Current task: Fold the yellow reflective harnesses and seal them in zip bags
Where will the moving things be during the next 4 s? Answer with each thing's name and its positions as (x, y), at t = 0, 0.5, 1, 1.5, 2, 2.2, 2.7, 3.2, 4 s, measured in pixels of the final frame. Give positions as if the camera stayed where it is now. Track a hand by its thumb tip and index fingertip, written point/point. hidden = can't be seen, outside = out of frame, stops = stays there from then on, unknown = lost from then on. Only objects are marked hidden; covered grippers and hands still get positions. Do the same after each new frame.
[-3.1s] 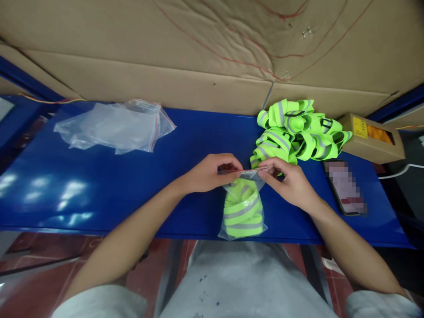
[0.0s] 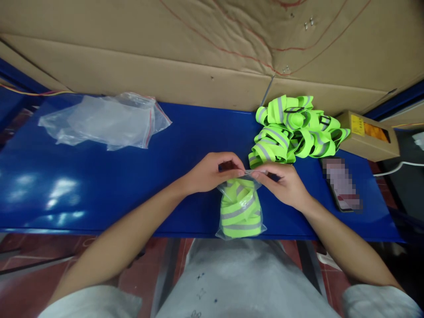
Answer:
left hand: (246, 174)/(243, 174) (246, 175)/(244, 174) (249, 177)/(246, 178) (238, 170)/(235, 170) (240, 171)/(237, 172) (242, 174)/(240, 174) (243, 176)/(241, 176) (245, 178)/(243, 176) (247, 180)/(246, 179)
right hand: (253, 176)/(252, 179) (253, 175)/(252, 177) (252, 177)/(252, 178) (259, 172)/(260, 173) (259, 175)/(261, 175) (259, 176)/(259, 176) (257, 179)/(258, 176) (257, 179)/(256, 180) (255, 180)/(255, 180)

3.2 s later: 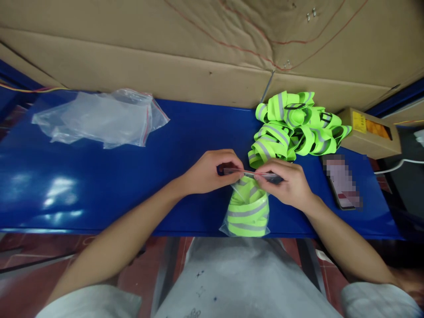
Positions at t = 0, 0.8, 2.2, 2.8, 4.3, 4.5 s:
clear zip bag with folded yellow harness: (247, 206) (246, 208) (242, 192) (239, 190) (168, 102) (168, 102)
yellow reflective harness: (272, 143) (272, 143) (272, 143) (272, 143) (271, 152) (264, 153)
left hand: (245, 176)/(243, 174) (246, 178)/(245, 177) (235, 163)/(229, 164) (227, 156)/(224, 163) (246, 187)/(250, 151) (241, 172)/(244, 151)
right hand: (256, 178)/(256, 178) (254, 178)/(254, 179) (261, 167)/(260, 167) (265, 163)/(262, 167) (253, 180)/(245, 163) (258, 178)/(238, 171)

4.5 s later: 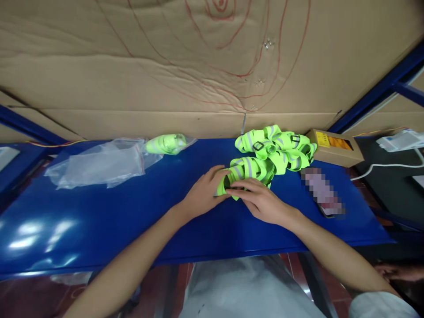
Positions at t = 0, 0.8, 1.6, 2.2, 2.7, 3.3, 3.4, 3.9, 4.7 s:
yellow reflective harness: (244, 174) (219, 179) (235, 187) (236, 195) (225, 182) (235, 190) stops
right hand: (242, 196)/(224, 192) (242, 188)/(247, 182) (252, 176)/(245, 179) (264, 165)/(254, 163) (257, 176)/(261, 186) (240, 204)/(241, 179) (240, 201)/(241, 180) (252, 183)/(248, 183) (253, 180)/(247, 176)

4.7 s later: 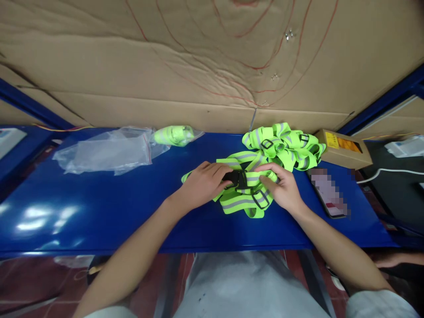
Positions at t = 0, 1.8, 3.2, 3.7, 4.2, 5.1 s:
yellow reflective harness: (242, 184) (236, 161) (231, 152) (230, 155) (228, 158) (215, 172)
left hand: (230, 181)/(231, 173) (60, 115)/(76, 113) (85, 116)/(90, 124) unknown
right hand: (262, 176)/(256, 172) (380, 139)/(365, 151) (390, 118)/(380, 142) unknown

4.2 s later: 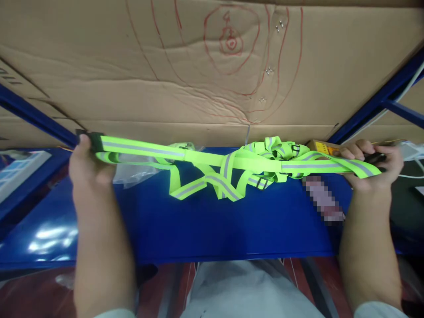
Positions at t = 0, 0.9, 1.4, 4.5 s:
yellow reflective harness: (224, 170) (214, 183) (212, 195) (221, 179)
left hand: (87, 130)/(95, 140) (111, 149)/(108, 148) (99, 149)/(95, 152) (140, 105)/(131, 101)
right hand: (381, 146)/(380, 155) (293, 167)/(287, 160) (283, 272)/(267, 241) (297, 132)/(298, 132)

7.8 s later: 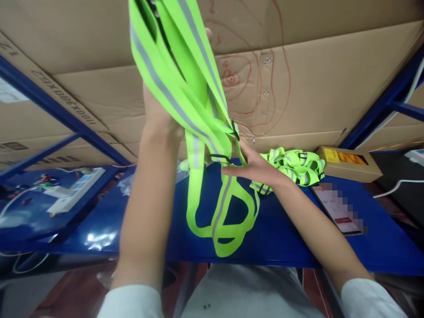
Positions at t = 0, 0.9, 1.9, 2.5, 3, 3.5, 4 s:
yellow reflective harness: (207, 137) (191, 176) (176, 208) (200, 210) (207, 211) (214, 217) (232, 214)
right hand: (220, 171)/(219, 135) (201, 220)/(200, 211) (241, 172)/(236, 170) (228, 158)/(219, 155) (231, 162)/(235, 159) (205, 187)/(211, 179) (232, 172)/(225, 171)

